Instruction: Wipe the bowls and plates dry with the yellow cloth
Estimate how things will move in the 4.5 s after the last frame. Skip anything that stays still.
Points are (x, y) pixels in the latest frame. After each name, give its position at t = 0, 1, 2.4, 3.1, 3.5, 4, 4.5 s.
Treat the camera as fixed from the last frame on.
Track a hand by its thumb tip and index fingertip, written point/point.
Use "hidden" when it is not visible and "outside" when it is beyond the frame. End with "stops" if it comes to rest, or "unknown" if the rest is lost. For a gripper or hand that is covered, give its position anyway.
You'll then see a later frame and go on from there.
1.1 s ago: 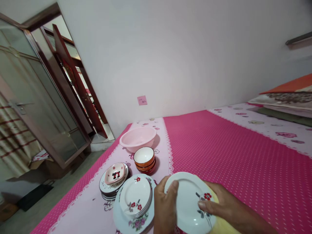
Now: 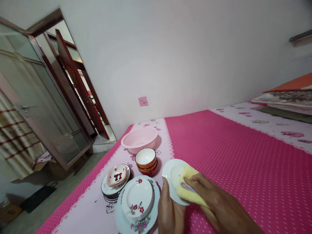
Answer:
yellow cloth: (189, 187) (197, 187) (215, 185) (196, 202) (201, 181) (191, 183) (221, 195)
small white plate with red flowers: (178, 181) (175, 178) (193, 183) (183, 179) (186, 182) (197, 188) (190, 182)
left hand: (167, 176)/(176, 169) (160, 178)/(167, 164) (174, 182)/(188, 173) (167, 179)/(180, 171) (166, 180)/(180, 173) (179, 182)/(194, 179) (197, 192)/(192, 172)
right hand: (200, 194)/(182, 183) (209, 198)/(190, 191) (213, 182)/(206, 175) (199, 198)/(188, 199) (206, 185)/(197, 177) (201, 191)/(187, 188) (221, 166)/(217, 164)

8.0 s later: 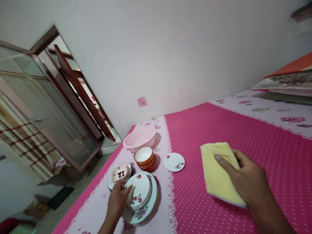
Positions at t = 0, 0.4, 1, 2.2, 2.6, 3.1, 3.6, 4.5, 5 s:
yellow cloth: (220, 174) (220, 174) (220, 172) (180, 162) (183, 177) (184, 162) (180, 177) (175, 185) (163, 171)
small white plate with red flowers: (136, 190) (136, 190) (137, 183) (179, 176) (177, 177) (182, 181) (179, 176) (172, 177) (175, 181)
left hand: (130, 185)/(126, 184) (129, 184)/(126, 186) (131, 173)/(127, 175) (167, 171)/(172, 164) (164, 174)/(171, 169) (170, 173)/(175, 166) (168, 178)/(172, 178) (158, 173)/(166, 165) unknown
right hand: (216, 155)/(220, 156) (215, 155)/(219, 157) (217, 153)/(220, 155) (183, 167)/(177, 160) (182, 188)/(175, 184) (186, 170)/(178, 167) (175, 187)/(171, 192) (177, 180)/(172, 182) (166, 187)/(158, 172)

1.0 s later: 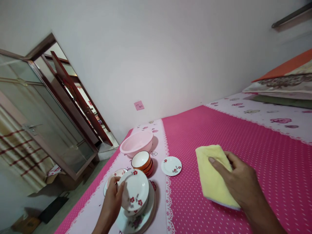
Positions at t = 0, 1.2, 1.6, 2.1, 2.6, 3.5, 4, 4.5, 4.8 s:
yellow cloth: (214, 175) (176, 166) (180, 182) (180, 166) (176, 181) (172, 190) (160, 176) (170, 169) (182, 170)
small white plate with red flowers: (134, 190) (176, 181) (174, 182) (179, 186) (176, 180) (169, 182) (173, 186) (177, 192) (172, 185)
left hand: (127, 179)/(124, 181) (164, 176)/(168, 168) (161, 179)/(168, 174) (167, 178)/(172, 170) (165, 182)/(169, 183) (155, 178)/(163, 169) unknown
right hand: (210, 156)/(214, 158) (179, 171)/(173, 164) (179, 193)/(172, 188) (182, 174)/(175, 172) (171, 192)/(167, 197) (173, 185)/(168, 187) (163, 192)/(154, 177) (176, 183)/(166, 175) (190, 184)/(181, 178)

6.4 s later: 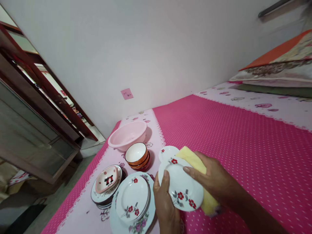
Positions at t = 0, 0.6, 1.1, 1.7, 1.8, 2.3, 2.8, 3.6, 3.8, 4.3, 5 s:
yellow cloth: (200, 172) (219, 200) (204, 207) (231, 221) (227, 217) (194, 215) (212, 204) (178, 179) (195, 189) (176, 184) (167, 203)
small white plate with red flowers: (181, 184) (187, 187) (174, 180) (192, 200) (188, 196) (167, 177) (179, 182) (168, 176) (169, 181) (176, 186) (170, 183)
left hand: (167, 169)/(163, 163) (171, 169)/(170, 163) (158, 169)/(154, 166) (183, 176)/(183, 181) (178, 173)/(179, 178) (153, 169)/(149, 169) (162, 167)/(161, 163) (164, 169)/(164, 160) (150, 172)/(162, 163) (158, 176)/(168, 169) unknown
right hand: (183, 165)/(182, 158) (192, 179)/(183, 170) (180, 184)/(173, 169) (200, 197)/(184, 190) (195, 192)/(182, 185) (176, 194)/(164, 174) (188, 179)/(177, 165) (173, 183)/(169, 165) (180, 183)/(176, 170) (177, 184)/(165, 184) (170, 207)/(160, 206)

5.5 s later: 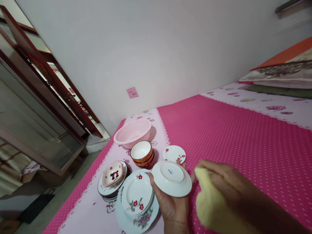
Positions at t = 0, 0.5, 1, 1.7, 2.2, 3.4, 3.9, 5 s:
yellow cloth: (193, 200) (209, 203) (218, 200) (207, 196) (207, 196) (206, 197) (207, 197) (202, 200)
small white plate with red flowers: (172, 178) (174, 169) (187, 169) (182, 162) (178, 158) (174, 155) stops
left hand: (150, 173)/(165, 162) (162, 168)/(169, 165) (182, 178)/(181, 176) (178, 173)/(178, 169) (173, 170)/(173, 165) (177, 168)/(178, 166) (188, 167)/(191, 166) (192, 177)/(188, 176)

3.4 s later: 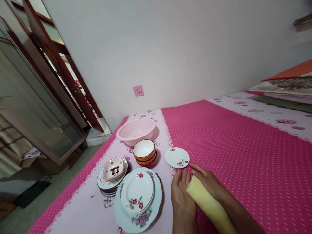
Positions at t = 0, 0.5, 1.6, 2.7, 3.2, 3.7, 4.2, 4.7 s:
yellow cloth: (207, 204) (209, 204) (204, 206) (199, 198) (194, 194) (194, 194) (197, 196) (206, 198)
small white plate with red flowers: (137, 191) (137, 191) (137, 191) (137, 191) (135, 189) (157, 183) (185, 174) (183, 189)
left hand: (179, 171)/(181, 169) (191, 170)/(195, 171) (195, 182)/(191, 180) (126, 186)/(122, 188) (125, 182)/(122, 184) unknown
right hand: (191, 170)/(187, 164) (197, 184)/(193, 173) (200, 201)/(199, 194) (200, 194)/(199, 187) (196, 189)/(196, 184) (196, 188)/(195, 183) (196, 182)/(192, 181) (201, 184)/(197, 183)

